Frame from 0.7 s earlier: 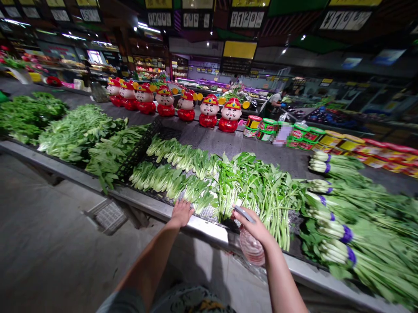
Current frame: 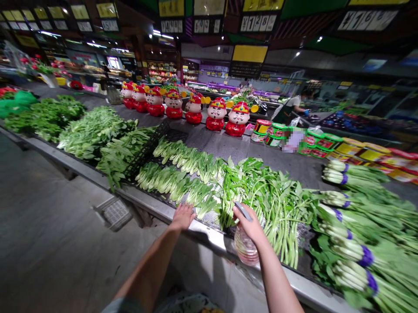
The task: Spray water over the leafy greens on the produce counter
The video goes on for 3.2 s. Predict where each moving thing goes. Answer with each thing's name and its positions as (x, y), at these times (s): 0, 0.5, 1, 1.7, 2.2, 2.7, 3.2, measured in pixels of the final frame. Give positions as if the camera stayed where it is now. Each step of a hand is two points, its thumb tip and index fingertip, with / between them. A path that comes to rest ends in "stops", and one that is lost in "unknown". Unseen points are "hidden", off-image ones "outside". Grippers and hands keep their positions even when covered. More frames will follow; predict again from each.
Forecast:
clear plastic spray bottle with grey nozzle: (245, 237) (238, 230) (228, 221) (204, 205) (197, 190) (200, 195) (202, 196)
left hand: (196, 213)/(192, 205) (195, 213)/(193, 205) (195, 214)/(194, 209) (192, 200)/(192, 188) (202, 207)/(195, 182) (205, 210)/(199, 190) (206, 212)/(200, 193)
right hand: (234, 207)/(230, 207) (231, 202)/(227, 202) (223, 195)/(221, 198) (202, 179)/(200, 181) (196, 171)/(195, 171) (195, 180)/(197, 171) (195, 180)/(198, 175)

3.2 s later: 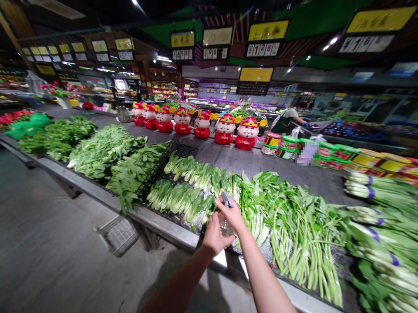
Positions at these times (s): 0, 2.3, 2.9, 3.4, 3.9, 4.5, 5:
clear plastic spray bottle with grey nozzle: (225, 218) (201, 208) (189, 204) (180, 204) (171, 196) (171, 196) (172, 202)
left hand: (232, 237)/(222, 215) (207, 225)/(200, 206) (195, 219)/(189, 202) (186, 218)/(182, 202) (175, 211)/(174, 193) (176, 210)/(172, 193) (176, 215)/(173, 199)
right hand: (217, 201)/(218, 195) (194, 192)/(195, 193) (182, 188)/(183, 189) (174, 188)/(179, 185) (170, 178)/(173, 177) (165, 179)/(169, 179) (168, 181)/(170, 187)

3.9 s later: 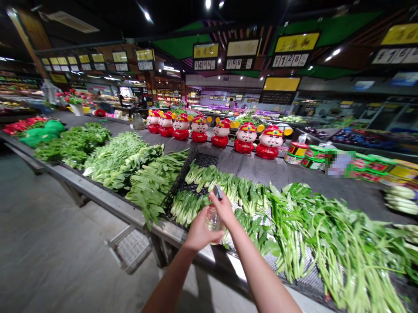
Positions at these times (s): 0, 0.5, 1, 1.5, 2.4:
clear plastic spray bottle with grey nozzle: (214, 214) (213, 213) (214, 219) (220, 220) (230, 229)
right hand: (211, 193)/(210, 191) (205, 194)/(206, 192) (207, 196)/(208, 202) (214, 196)/(212, 196) (223, 205)/(222, 202)

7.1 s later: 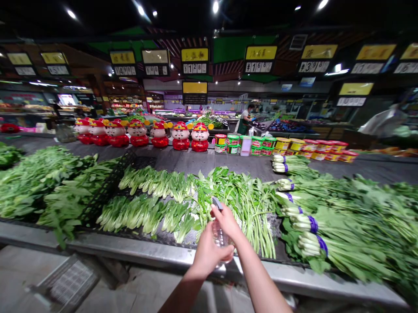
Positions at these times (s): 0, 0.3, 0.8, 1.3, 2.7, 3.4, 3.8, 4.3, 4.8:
clear plastic spray bottle with grey nozzle: (220, 229) (224, 228) (230, 235) (239, 234) (230, 238) (264, 232) (273, 235) (281, 234) (285, 235)
left hand: (231, 247)/(221, 226) (235, 245)/(224, 224) (241, 253)/(231, 231) (252, 254)/(239, 228) (241, 264)/(232, 232) (279, 255)/(263, 227) (289, 258)/(272, 230) (299, 259)/(280, 231) (304, 258)/(285, 230)
right hand: (212, 205)/(212, 212) (215, 204)/(212, 207) (221, 208)/(220, 215) (229, 207)/(228, 212) (225, 208)/(224, 211) (253, 203)/(250, 207) (261, 206)/(257, 210) (269, 206)/(263, 206) (272, 206)/(269, 211)

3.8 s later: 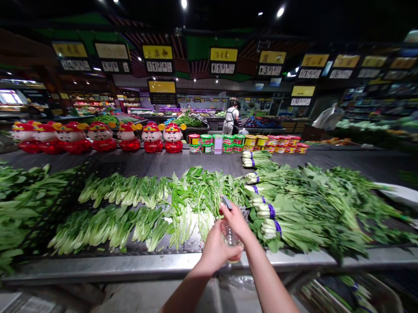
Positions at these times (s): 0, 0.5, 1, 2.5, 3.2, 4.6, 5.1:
clear plastic spray bottle with grey nozzle: (230, 230) (237, 227) (242, 227) (258, 234) (265, 235) (263, 261) (263, 264)
left hand: (241, 249)/(230, 225) (250, 248)/(237, 224) (255, 245)/(242, 223) (275, 255)/(258, 229) (282, 259)/(265, 232) unknown
right hand: (221, 204)/(219, 208) (227, 203)/(225, 203) (231, 203)/(230, 207) (249, 208)/(246, 213) (255, 210)/(252, 214) (250, 229)/(250, 237) (250, 231)/(250, 239)

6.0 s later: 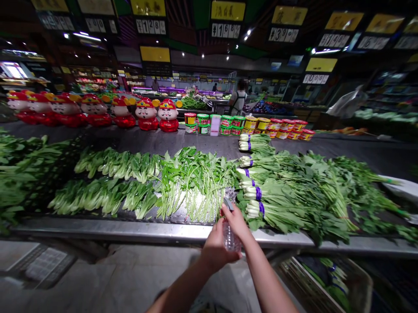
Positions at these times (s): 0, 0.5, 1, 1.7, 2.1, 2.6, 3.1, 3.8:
clear plastic spray bottle with grey nozzle: (231, 232) (229, 232) (222, 235) (213, 234) (212, 236) (211, 214) (207, 203) (196, 197)
left hand: (243, 259)/(226, 218) (242, 259)/(226, 220) (234, 261)/(222, 224) (227, 256)/(214, 224) (224, 256)/(213, 225) (223, 235)/(208, 203) (216, 220)/(203, 191) (204, 215)/(195, 186)
right hand: (223, 204)/(222, 211) (220, 205)/(219, 210) (213, 208)/(213, 213) (203, 209)/(202, 213) (199, 209)/(199, 215) (201, 190)/(200, 190) (197, 181)/(196, 181) (188, 174)/(187, 176)

